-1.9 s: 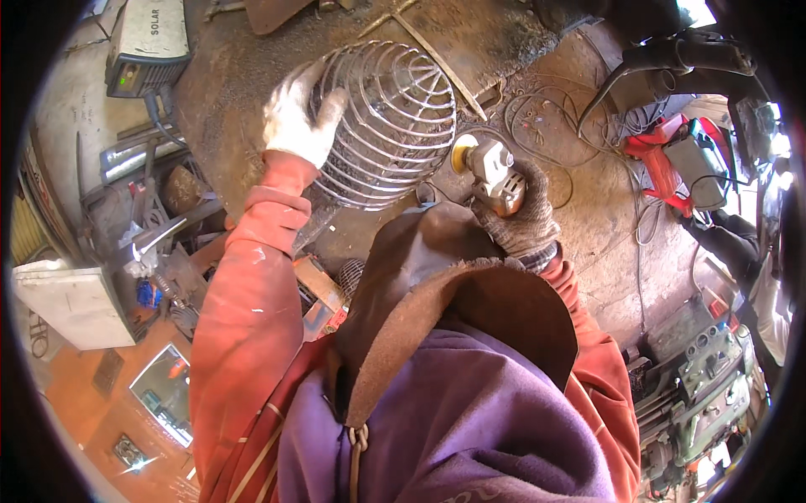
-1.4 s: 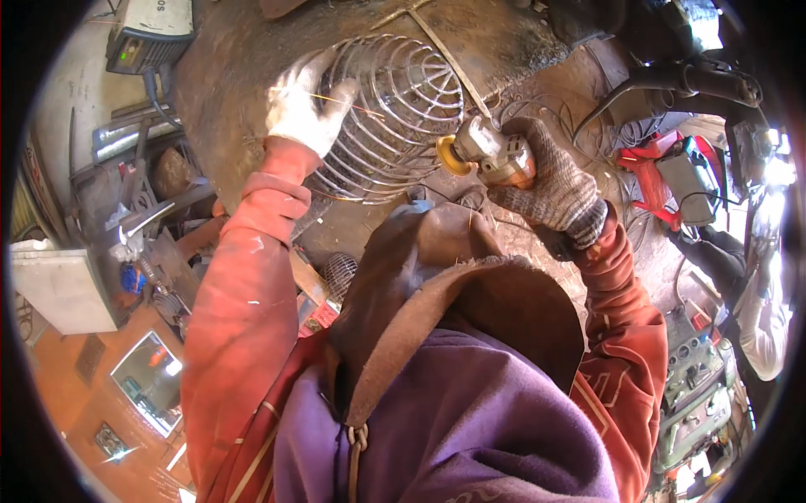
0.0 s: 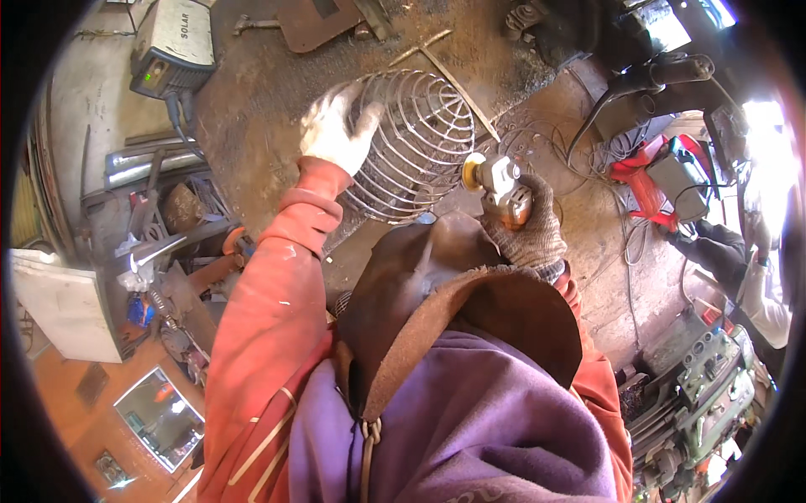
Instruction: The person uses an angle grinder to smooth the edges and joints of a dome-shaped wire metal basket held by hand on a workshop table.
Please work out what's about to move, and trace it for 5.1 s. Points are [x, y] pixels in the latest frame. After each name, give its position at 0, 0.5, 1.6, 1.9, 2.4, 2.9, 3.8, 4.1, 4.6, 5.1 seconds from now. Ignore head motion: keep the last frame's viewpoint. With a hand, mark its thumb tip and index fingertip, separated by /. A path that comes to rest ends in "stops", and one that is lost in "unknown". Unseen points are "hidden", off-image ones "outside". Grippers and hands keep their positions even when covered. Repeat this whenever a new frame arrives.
dome-shaped wire basket: [401, 145] [405, 144] [410, 144] [407, 146] [410, 145] [401, 145] [370, 144] [377, 147] [374, 149] [380, 153]
orange angle grinder: [501, 189] [490, 191] [511, 176] [495, 170] [520, 185] [484, 197] [501, 240] [476, 246] [443, 227] [448, 229]
left hand: [378, 110]/[358, 85] [391, 107]/[367, 87] [400, 103]/[371, 80] [401, 104]/[370, 82] [402, 103]/[370, 81] [387, 103]/[349, 78] [326, 80]/[328, 77] [376, 87]/[330, 64] [368, 87]/[324, 66] [373, 78]/[329, 67]
right hand: [485, 219]/[514, 176] [482, 208]/[493, 159] [508, 173]/[503, 147] [477, 163]/[483, 129] [518, 213]/[499, 178] [467, 221]/[482, 175] [494, 253]/[518, 221] [464, 271]/[492, 228] [430, 262]/[458, 200] [447, 265]/[461, 204]

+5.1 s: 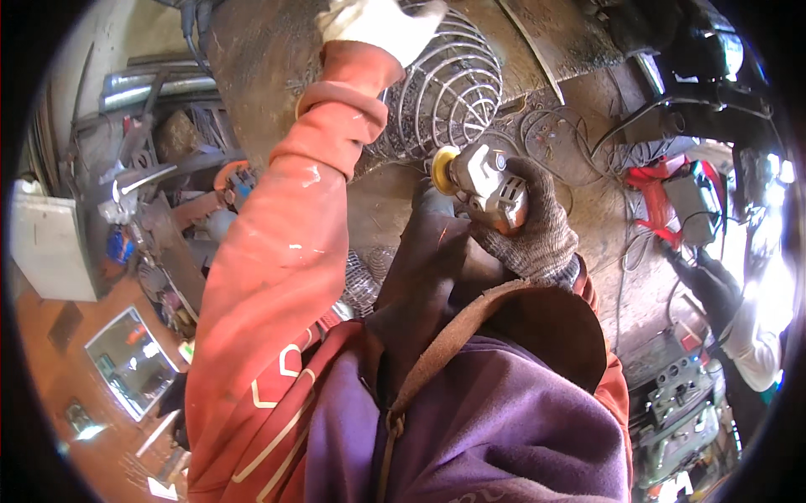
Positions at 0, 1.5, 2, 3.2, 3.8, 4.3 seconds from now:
orange angle grinder: [486, 186] [512, 172] [513, 182] [519, 183] [523, 164] [518, 167]
right hand: [475, 226]/[507, 161] [499, 220]/[530, 150] [501, 223]/[531, 163] [506, 222]/[534, 170] [515, 203]/[542, 143] [509, 209]/[535, 148]

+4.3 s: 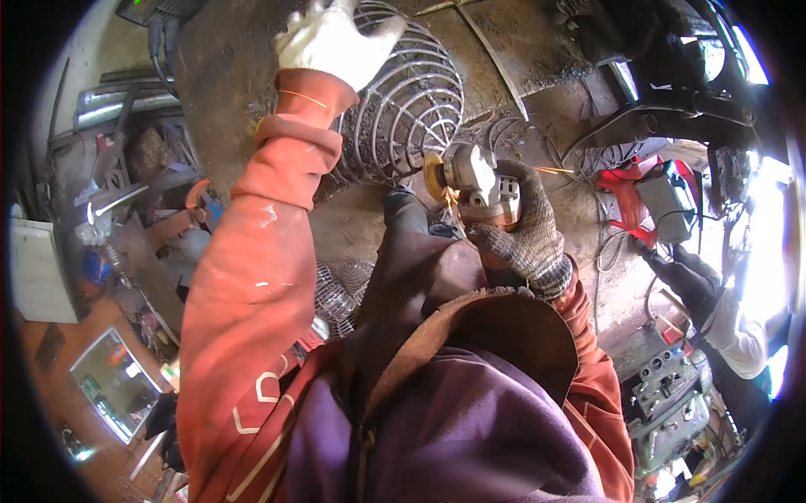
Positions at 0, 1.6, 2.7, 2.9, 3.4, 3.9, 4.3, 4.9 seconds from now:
dome-shaped wire basket: [393, 98] [384, 97] [393, 98] [387, 100] [382, 99] [389, 97] [385, 93] [379, 90]
orange angle grinder: [479, 186] [466, 183] [489, 194] [501, 184] [497, 203] [483, 195] [459, 181] [443, 167]
left hand: [389, 21]/outside [385, 26]/[335, 0] [400, 19]/outside [396, 15]/[366, 0] [393, 15]/[368, 6] [395, 19]/[363, 2] [384, 23]/[356, 5] [374, 25]/[348, 7]
right hand: [470, 231]/[497, 165] [457, 233]/[488, 161] [497, 196]/[475, 186] [514, 185]/[489, 176] [493, 219]/[491, 197] [497, 183]/[483, 165] [444, 217]/[484, 155] [441, 219]/[467, 135]

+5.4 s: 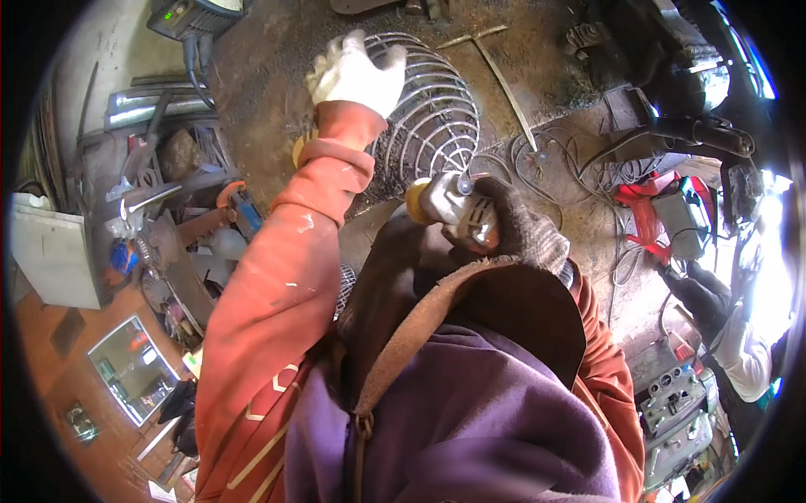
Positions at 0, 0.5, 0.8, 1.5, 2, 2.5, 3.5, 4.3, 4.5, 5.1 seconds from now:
orange angle grinder: [458, 209] [485, 210] [481, 192] [488, 202] [480, 203] [467, 209] [475, 193] [479, 206] [470, 207] [493, 202]
left hand: [400, 51]/[358, 32] [429, 47]/[400, 18] [434, 44]/[399, 15] [433, 41]/[398, 17] [431, 45]/[393, 15] [435, 44]/[395, 12] [422, 49]/[387, 18] [414, 49]/[376, 19] [414, 51]/[376, 21] [424, 47]/[384, 14]
right hand: [454, 236]/[471, 188] [473, 239]/[498, 194] [474, 227]/[490, 164] [491, 243]/[497, 180] [464, 241]/[494, 176] [460, 230]/[480, 178] [458, 233]/[490, 175] [464, 237]/[493, 188] [461, 238]/[487, 182] [488, 219]/[508, 187]

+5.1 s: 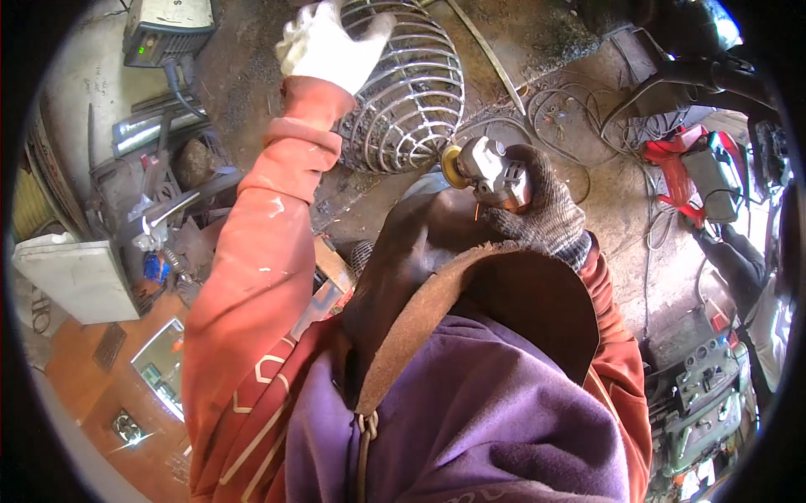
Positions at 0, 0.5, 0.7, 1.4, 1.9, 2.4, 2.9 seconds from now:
dome-shaped wire basket: [390, 88] [401, 80] [400, 81] [402, 81] [400, 79] [401, 77] [410, 69]
orange angle grinder: [492, 174] [490, 191] [487, 180] [487, 173] [488, 172] [493, 171] [491, 137]
left hand: [387, 18]/outside [429, 26]/outside [427, 23]/outside [431, 21]/outside [431, 20]/outside [426, 23]/outside [397, 16]/outside
right hand: [489, 193]/[509, 156] [491, 212]/[504, 174] [484, 201]/[499, 162] [481, 203]/[496, 158] [484, 209]/[498, 154] [485, 208]/[500, 148] [477, 156]/[483, 111]

